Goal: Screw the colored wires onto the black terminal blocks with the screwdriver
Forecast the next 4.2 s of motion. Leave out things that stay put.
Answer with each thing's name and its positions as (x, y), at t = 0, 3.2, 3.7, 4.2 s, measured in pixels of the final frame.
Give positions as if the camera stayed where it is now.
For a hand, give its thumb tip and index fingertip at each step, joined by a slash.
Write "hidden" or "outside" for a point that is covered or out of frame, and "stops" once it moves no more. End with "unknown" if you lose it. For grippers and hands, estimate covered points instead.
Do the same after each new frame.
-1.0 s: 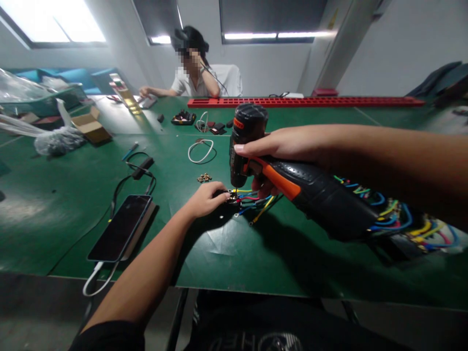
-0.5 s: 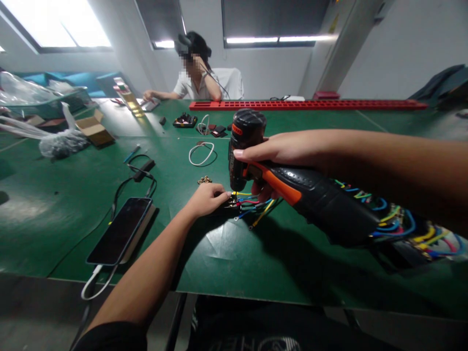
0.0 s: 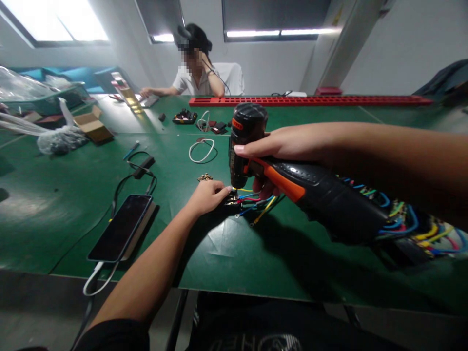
left hand: (232, 188)/(221, 199) (235, 208)/(230, 195) stops

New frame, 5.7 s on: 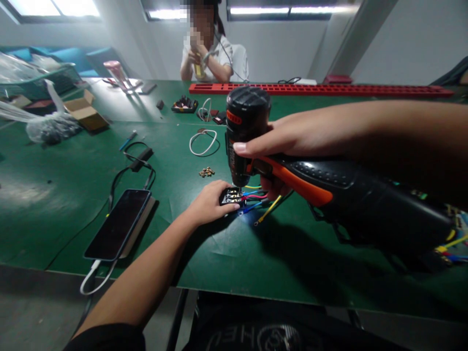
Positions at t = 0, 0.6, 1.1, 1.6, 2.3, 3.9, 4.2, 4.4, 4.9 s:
black and orange cordless screwdriver: (296, 175) (296, 173) (297, 175) (298, 175) (298, 175) (327, 179) (388, 163) (404, 164) (384, 189)
right hand: (235, 150)/(242, 174) (234, 147)/(246, 176) (233, 148)/(237, 173) (237, 151)/(241, 172) (239, 150)/(245, 173) (269, 154)/(260, 163) (334, 136)/(314, 139) (373, 133)/(347, 148) (371, 167)/(350, 186)

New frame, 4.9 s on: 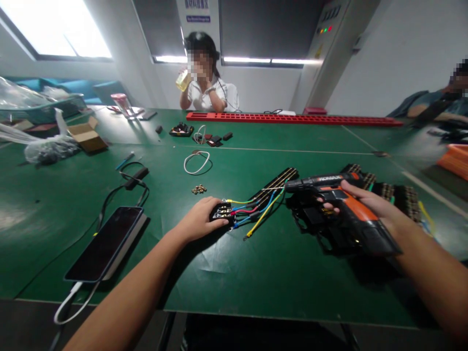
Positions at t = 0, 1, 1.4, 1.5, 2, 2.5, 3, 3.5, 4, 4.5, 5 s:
black and orange cordless screwdriver: (350, 201) (351, 208) (351, 211) (350, 209) (346, 203) (345, 202) (351, 205) stops
right hand: (338, 183)/(325, 200) (337, 197)/(337, 207) (335, 204)/(334, 203) unknown

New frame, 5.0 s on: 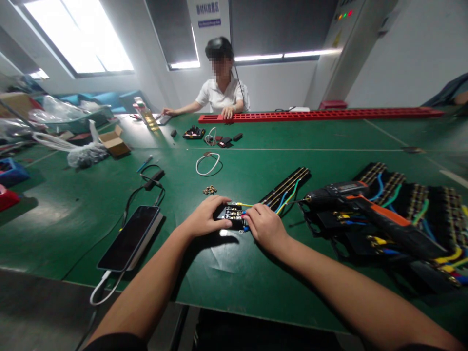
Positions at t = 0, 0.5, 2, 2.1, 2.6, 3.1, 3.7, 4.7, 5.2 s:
small brass screw: hidden hidden hidden hidden hidden (205, 194) (215, 193) (227, 197) (233, 205)
left hand: (233, 224)/(232, 203) (200, 194)/(202, 182) (200, 196)/(200, 197) (199, 195)/(200, 196) (203, 199)/(202, 199) (209, 197)/(206, 196) (215, 195)/(216, 193) (224, 200)/(227, 198) (230, 209)/(236, 205)

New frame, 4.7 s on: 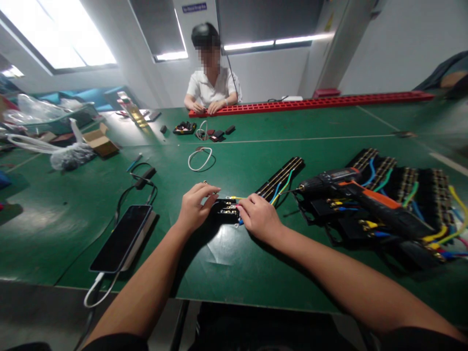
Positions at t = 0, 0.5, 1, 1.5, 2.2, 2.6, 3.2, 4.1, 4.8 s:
small brass screw: (219, 191) (226, 199) (229, 200) (232, 202) (235, 204) (236, 204) hidden hidden hidden
left hand: (216, 194)/(220, 192) (223, 203)/(229, 198) (226, 202)/(231, 201) (230, 206)/(233, 202) (231, 207)/(234, 206) (233, 207)/(236, 207) (230, 213)/(232, 202) (223, 213)/(230, 211) (222, 213)/(233, 212)

